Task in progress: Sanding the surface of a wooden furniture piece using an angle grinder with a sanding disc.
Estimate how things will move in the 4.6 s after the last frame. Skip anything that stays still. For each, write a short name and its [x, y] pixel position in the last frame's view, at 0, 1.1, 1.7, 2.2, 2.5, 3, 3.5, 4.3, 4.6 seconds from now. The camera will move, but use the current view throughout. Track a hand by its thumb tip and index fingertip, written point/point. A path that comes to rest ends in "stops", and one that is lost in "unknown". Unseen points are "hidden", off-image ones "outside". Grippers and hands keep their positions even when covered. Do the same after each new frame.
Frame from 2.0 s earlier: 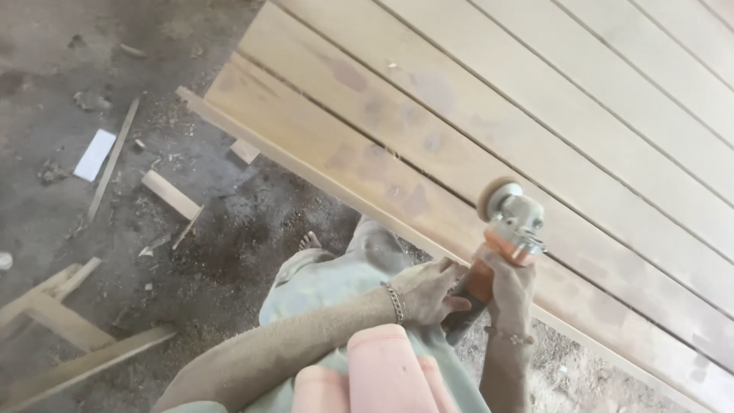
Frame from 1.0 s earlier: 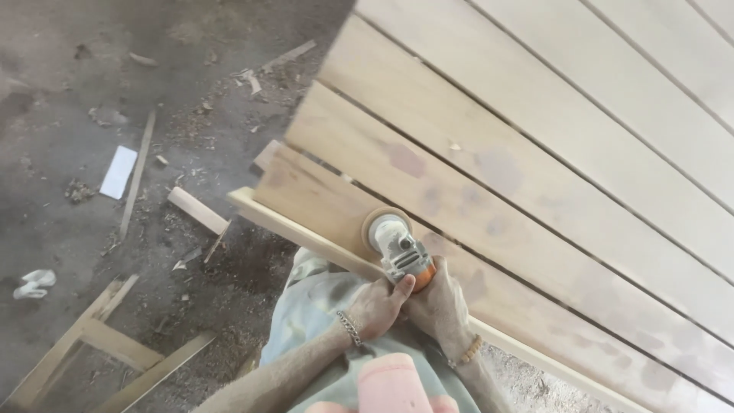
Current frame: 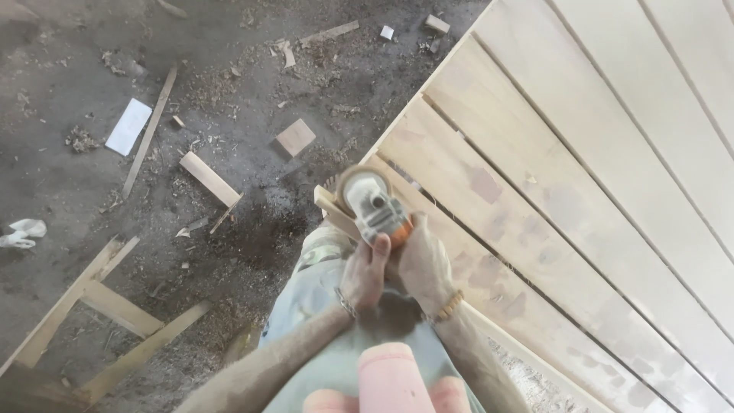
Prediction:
orange and silver angle grinder: [382, 218] [393, 209] [428, 249] [400, 229] [431, 255] [428, 257] [476, 291] [454, 271] [475, 288]
left hand: [387, 239]/[384, 229] [399, 228]/[389, 228] [435, 265]/[420, 253] [413, 256]/[406, 249] [432, 272]/[419, 260] [435, 279]/[428, 264] [482, 307]/[462, 289] [462, 288]/[453, 274] [481, 302]/[464, 293]
right hand: [384, 246]/[411, 228] [392, 243]/[421, 231] [413, 268]/[441, 257] [396, 261]/[428, 247] [415, 273]/[447, 266] [426, 283]/[456, 265] [466, 316]/[496, 298] [452, 299]/[479, 277] [462, 311]/[494, 298]

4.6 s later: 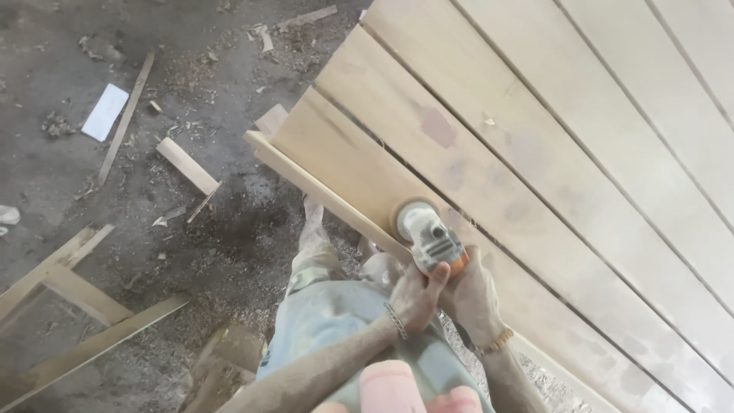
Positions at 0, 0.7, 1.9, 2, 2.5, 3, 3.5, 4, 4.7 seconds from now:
orange and silver angle grinder: [436, 248] [452, 263] [364, 198] [397, 228] [502, 306] [457, 268] [446, 262] [481, 292] [499, 305]
left hand: [441, 262]/[430, 260] [459, 277]/[450, 267] [354, 216]/[383, 213] [387, 246]/[403, 248] [498, 322]/[497, 309] [466, 285]/[456, 273] [451, 277]/[437, 274] [488, 306]/[473, 292] [504, 318]/[481, 302]
right hand: [419, 270]/[456, 258] [439, 286]/[474, 267] [374, 225]/[388, 202] [410, 252]/[424, 228] [509, 340]/[528, 309] [453, 302]/[486, 265] [438, 288]/[471, 271] [471, 313]/[504, 299] [481, 328]/[513, 308]

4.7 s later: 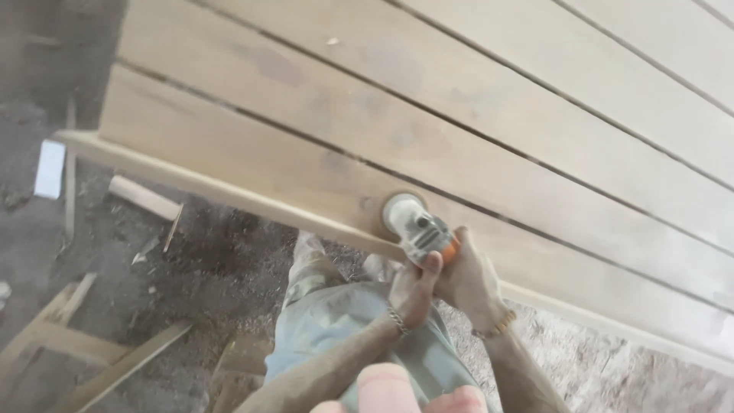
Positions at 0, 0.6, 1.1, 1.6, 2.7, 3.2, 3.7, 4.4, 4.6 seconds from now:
orange and silver angle grinder: [427, 239] [410, 232] [344, 197] [250, 157] [311, 187] [337, 207] [429, 234] [539, 277] [496, 270]
left hand: [430, 251]/[419, 242] [414, 245]/[418, 243] [351, 207]/[363, 207] [243, 167]/[282, 174] [303, 194]/[316, 198] [336, 217]/[343, 232] [435, 246]/[423, 251] [555, 297]/[528, 288] [510, 284]/[492, 280]
right hand: [406, 269]/[441, 237] [399, 266]/[427, 236] [343, 226]/[377, 208] [256, 195]/[291, 175] [293, 213]/[336, 202] [332, 238]/[355, 216] [414, 257]/[453, 254] [515, 300]/[528, 292] [481, 292]/[493, 280]

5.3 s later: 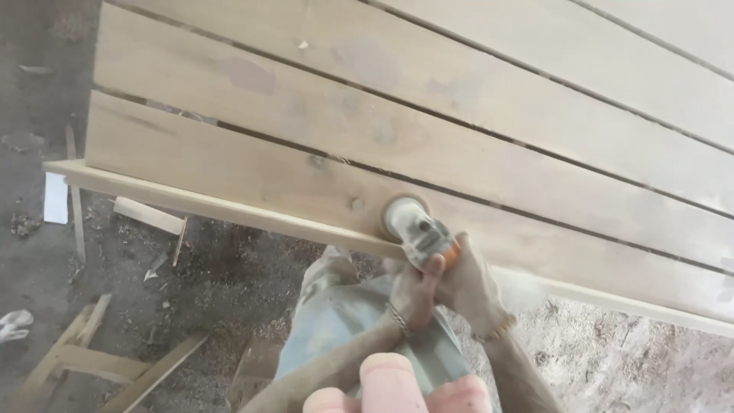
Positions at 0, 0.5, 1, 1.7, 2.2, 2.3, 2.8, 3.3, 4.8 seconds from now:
orange and silver angle grinder: [427, 243] [384, 222] [525, 267] [424, 232] [402, 224] [444, 233] [440, 225] [392, 228] [457, 243]
left hand: [429, 256]/[424, 251] [383, 238]/[385, 234] [545, 282]/[526, 278] [432, 246]/[426, 235] [415, 233]/[417, 228] [455, 250]/[448, 247] [446, 238]/[437, 249] [398, 247]/[412, 239] [460, 261]/[459, 245]
right hand: [409, 270]/[440, 252] [382, 262]/[410, 232] [512, 293]/[536, 277] [420, 262]/[450, 237] [405, 256]/[419, 230] [438, 269]/[441, 249] [430, 250]/[425, 236] [407, 260]/[420, 224] [470, 277]/[483, 242]

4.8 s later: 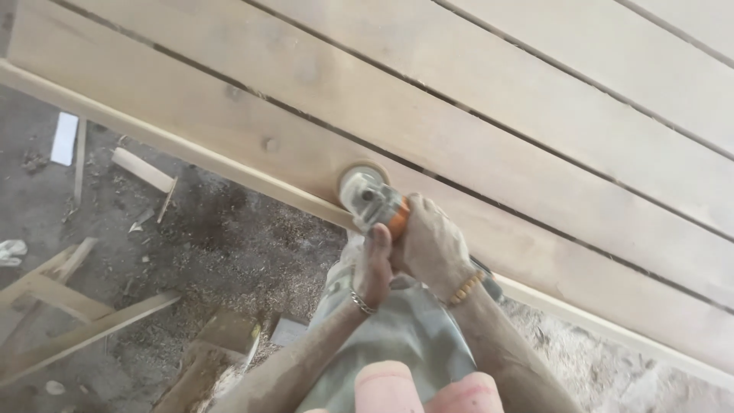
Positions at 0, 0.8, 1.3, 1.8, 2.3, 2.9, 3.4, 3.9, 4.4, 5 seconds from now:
orange and silver angle grinder: [382, 209] [383, 216] [462, 246] [502, 259] [583, 289] [585, 292] [564, 275] [505, 256] [588, 295] [604, 295]
left hand: [376, 226]/[394, 217] [385, 235]/[400, 231] [473, 261]/[473, 261] [509, 270]/[497, 268] [589, 305]/[558, 309] [604, 310]/[576, 300] [597, 299]/[574, 296] [517, 274]/[510, 270] [604, 305]/[578, 303] [616, 308]/[586, 302]
right hand: [387, 245]/[409, 211] [394, 242]/[413, 226] [448, 269]/[461, 253] [482, 278]/[514, 280] [556, 304]/[559, 300] [571, 316]/[603, 316] [565, 308]/[587, 298] [505, 295]/[528, 271] [569, 315]/[590, 305] [593, 319]/[623, 316]

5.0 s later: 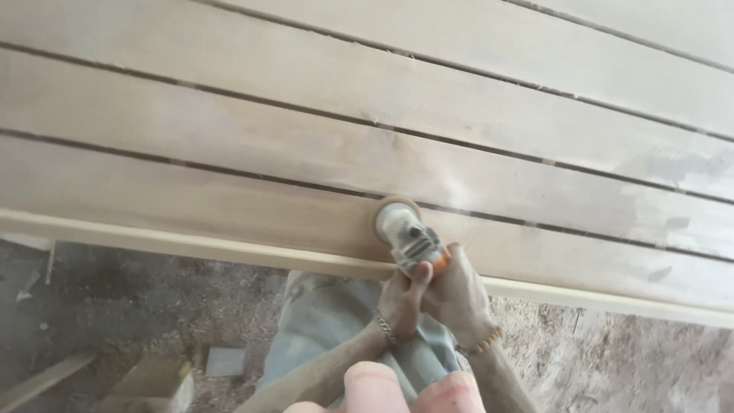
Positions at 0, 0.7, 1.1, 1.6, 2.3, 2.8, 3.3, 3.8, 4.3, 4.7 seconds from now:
orange and silver angle grinder: [419, 249] [465, 267] [349, 221] [363, 232] [366, 245] [510, 271] [453, 259] [335, 244] [492, 275] [568, 277]
left hand: [420, 260]/[420, 260] [480, 281]/[474, 272] [353, 236]/[364, 234] [359, 245]/[375, 240] [366, 263]/[384, 239] [521, 287]/[516, 268] [463, 276]/[460, 257] [335, 265]/[360, 236] [507, 289]/[502, 280] [583, 293]/[555, 289]
right hand: [401, 276]/[440, 265] [461, 295]/[487, 261] [353, 259]/[358, 232] [356, 259]/[358, 231] [378, 283]/[384, 239] [523, 313]/[529, 264] [457, 296]/[478, 257] [355, 273]/[366, 239] [500, 314]/[519, 273] [552, 308]/[561, 288]

